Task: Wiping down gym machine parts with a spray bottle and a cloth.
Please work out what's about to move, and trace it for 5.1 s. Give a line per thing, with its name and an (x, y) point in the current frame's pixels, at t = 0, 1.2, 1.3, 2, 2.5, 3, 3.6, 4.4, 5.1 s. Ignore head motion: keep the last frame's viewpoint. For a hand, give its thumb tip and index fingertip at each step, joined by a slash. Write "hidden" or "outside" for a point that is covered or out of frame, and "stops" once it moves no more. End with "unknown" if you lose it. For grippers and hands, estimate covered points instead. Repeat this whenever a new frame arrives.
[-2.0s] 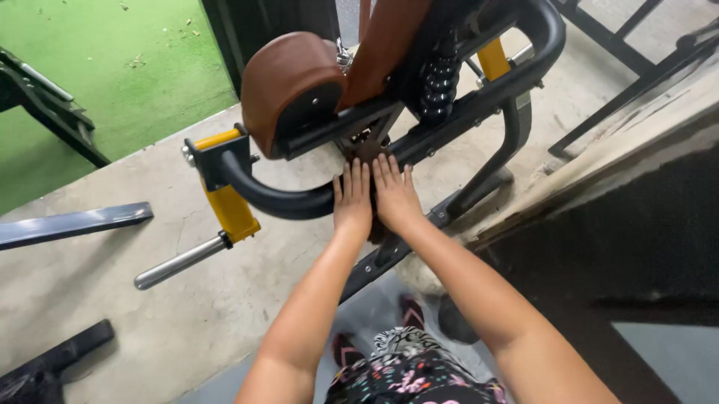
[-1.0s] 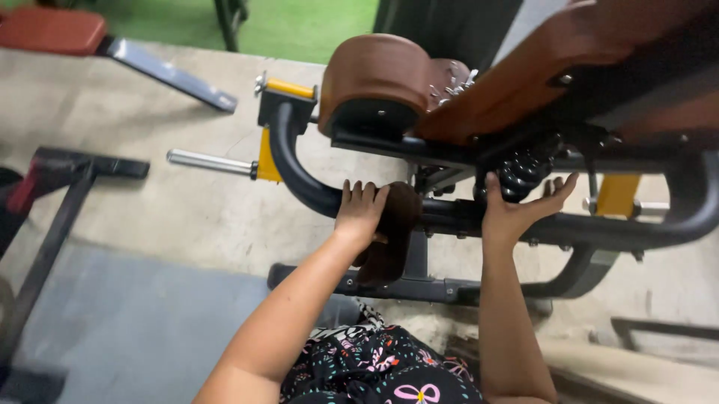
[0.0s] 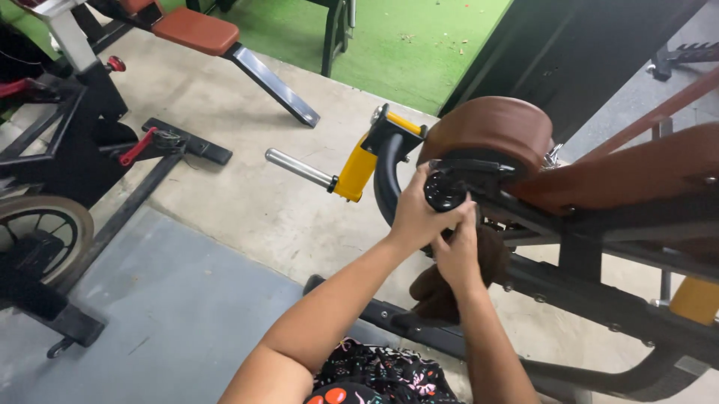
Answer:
black spray bottle: (445, 189) (429, 192) (430, 192) (436, 197) (440, 223) (435, 276) (423, 285) (397, 244) (398, 241)
brown cloth: (461, 275) (540, 268) (578, 267) (477, 273) (476, 276) (576, 310) (522, 249) (494, 254) (569, 305)
left hand: (469, 204)/(440, 165) (450, 211)/(434, 181) (452, 212)/(436, 178) (452, 202)/(444, 180) (460, 225)/(486, 186) (448, 287)/(462, 257) (445, 292)/(455, 263) (413, 248)/(432, 216) (411, 245)/(429, 216)
right hand: (433, 229)/(469, 190) (594, 252)/(634, 239) (621, 257)/(674, 244) (486, 250)/(493, 235) (494, 251)/(498, 239) (640, 336)/(627, 304) (488, 270)/(509, 246) (476, 276)/(482, 269) (623, 301)/(639, 289)

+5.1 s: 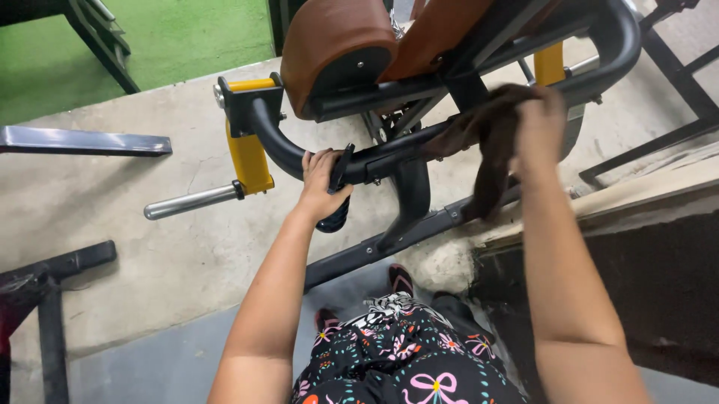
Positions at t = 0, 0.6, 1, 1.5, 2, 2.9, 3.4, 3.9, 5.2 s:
black spray bottle: (336, 193) (332, 194) (333, 192) (341, 191) (352, 183) (283, 204) (232, 198) (252, 206) (454, 169)
brown cloth: (492, 137) (427, 157) (395, 167) (427, 168) (423, 152) (309, 159) (272, 149) (298, 155) (539, 98)
left hand: (349, 188)/(344, 154) (344, 191)/(339, 156) (344, 188)/(336, 151) (352, 184)/(337, 150) (360, 179)/(344, 149) (292, 203)/(265, 176) (242, 197)/(226, 163) (260, 205)/(259, 169) (468, 156)/(459, 128)
right hand: (523, 104)/(527, 87) (380, 151)/(376, 145) (378, 146)/(379, 142) (403, 135)/(403, 134) (392, 170)/(381, 135) (255, 150)/(277, 118) (246, 105)/(273, 115) (287, 171)/(282, 131) (555, 106)/(540, 108)

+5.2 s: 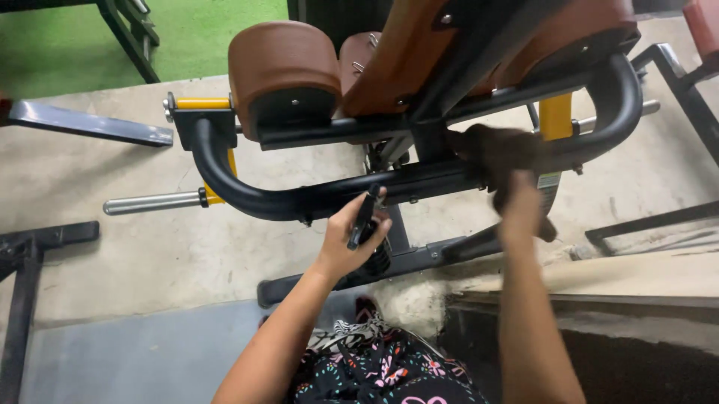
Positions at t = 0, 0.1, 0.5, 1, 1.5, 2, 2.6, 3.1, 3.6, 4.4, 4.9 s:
black spray bottle: (367, 236) (376, 232) (392, 229) (401, 220) (396, 217) (398, 213) (397, 218) (397, 218) (403, 213) (400, 219) (391, 223)
brown cloth: (503, 163) (480, 165) (435, 165) (520, 155) (487, 164) (475, 165) (457, 155) (449, 153) (521, 151) (527, 175) (451, 166)
left hand: (387, 224)/(380, 192) (389, 214)/(384, 180) (401, 218)/(407, 182) (412, 213)/(432, 166) (406, 210)/(423, 157) (406, 208)/(421, 156) (407, 207)/(418, 158) (406, 208)/(412, 155) (409, 210)/(425, 151) (411, 209)/(425, 153) (399, 217)/(431, 166)
right hand: (518, 176)/(506, 173) (464, 187)/(458, 179) (418, 200)/(418, 185) (503, 161)/(500, 155) (444, 149)/(449, 143) (421, 162)/(420, 149) (439, 170)/(438, 166) (431, 171)/(434, 158) (518, 143)/(529, 134) (510, 152)/(554, 149) (449, 191)/(460, 179)

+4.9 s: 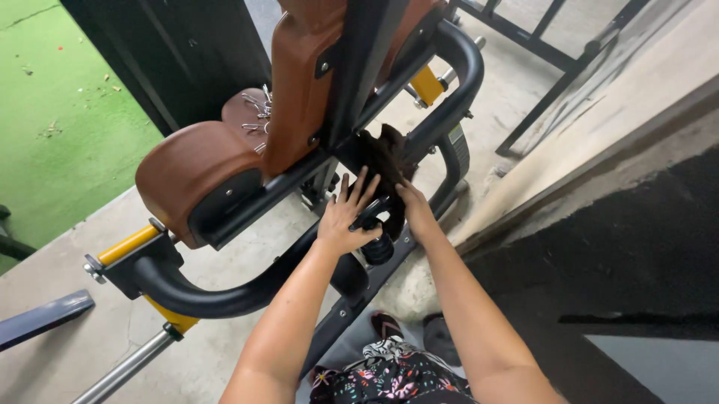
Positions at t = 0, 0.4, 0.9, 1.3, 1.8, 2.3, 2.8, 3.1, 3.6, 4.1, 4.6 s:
black spray bottle: (375, 238) (374, 244) (378, 235) (383, 220) (385, 221) (381, 244) (277, 396) outside outside outside outside
brown cloth: (388, 166) (397, 175) (423, 144) (464, 110) (469, 123) (384, 168) (309, 258) (231, 280) (168, 290) (134, 271) (109, 268)
left hand: (378, 230)/(377, 176) (379, 233)/(367, 176) (380, 225)/(374, 172) (382, 217)/(374, 167) (385, 217)/(374, 165) (378, 245)/(362, 207) (281, 386)/(250, 352) outside outside outside outside/(117, 389)
right hand: (399, 186)/(400, 171) (433, 190)/(420, 181) (385, 168)/(399, 153) (430, 121)/(447, 113) (456, 112)/(466, 110) (372, 197)/(363, 185) (270, 305)/(255, 287) (231, 324)/(219, 314) (198, 324)/(179, 321) (170, 314)/(146, 313) (122, 300)/(113, 292)

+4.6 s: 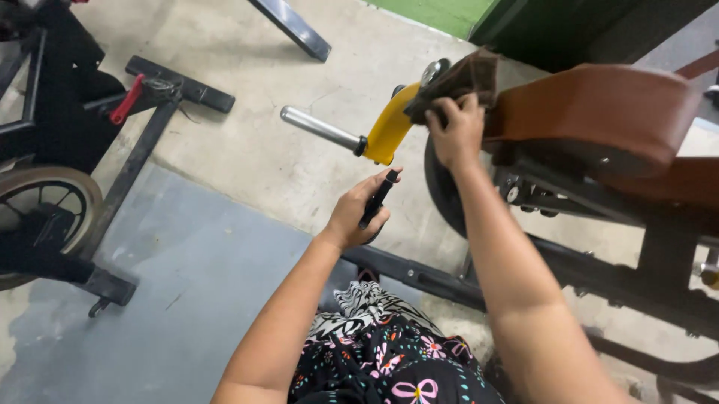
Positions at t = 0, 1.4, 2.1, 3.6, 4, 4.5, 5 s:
black spray bottle: (375, 208) (264, 257) (196, 351) outside outside outside outside
brown cloth: (458, 88) (306, 245) (240, 297) outside outside outside outside
left hand: (382, 209)/(396, 169) (281, 257)/(273, 219) (220, 358)/(195, 317) outside outside outside outside
right hand: (429, 114)/(434, 103) (331, 210)/(316, 213) (254, 327)/(252, 307) outside/(425, 368) outside/(414, 403) outside outside

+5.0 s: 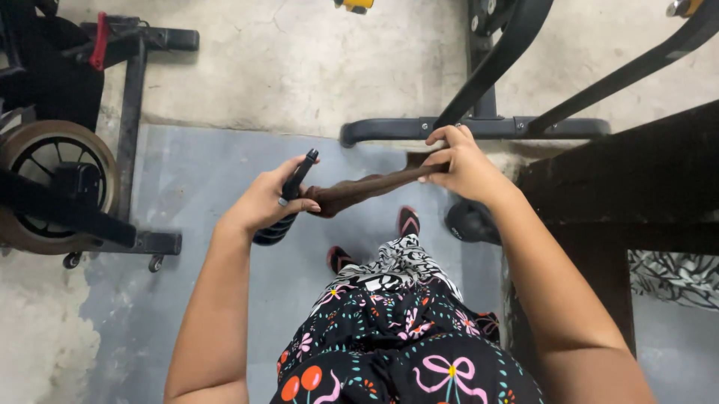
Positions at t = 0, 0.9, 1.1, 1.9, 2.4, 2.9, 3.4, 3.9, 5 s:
black spray bottle: (284, 208) (308, 209) (310, 213) (318, 206) (364, 210) (460, 172) (490, 106) (504, 88) (458, 111)
brown cloth: (371, 187) (387, 179) (375, 177) (370, 167) (381, 175) (440, 156) (524, 161) (528, 73) (481, 85)
left hand: (313, 208)/(311, 163) (321, 209)/(330, 182) (324, 214)/(334, 182) (332, 205)/(343, 179) (371, 215)/(381, 187) (469, 181)/(481, 155) (496, 111)/(492, 88) (508, 92)/(503, 67) (463, 112)/(456, 92)
right hand: (426, 185)/(424, 170) (405, 146)/(400, 150) (411, 136)/(397, 135) (391, 162)/(393, 154) (419, 168)/(384, 187) (458, 160)/(442, 170) (539, 168)/(535, 171) (553, 74)/(526, 67) (488, 73)/(471, 68)

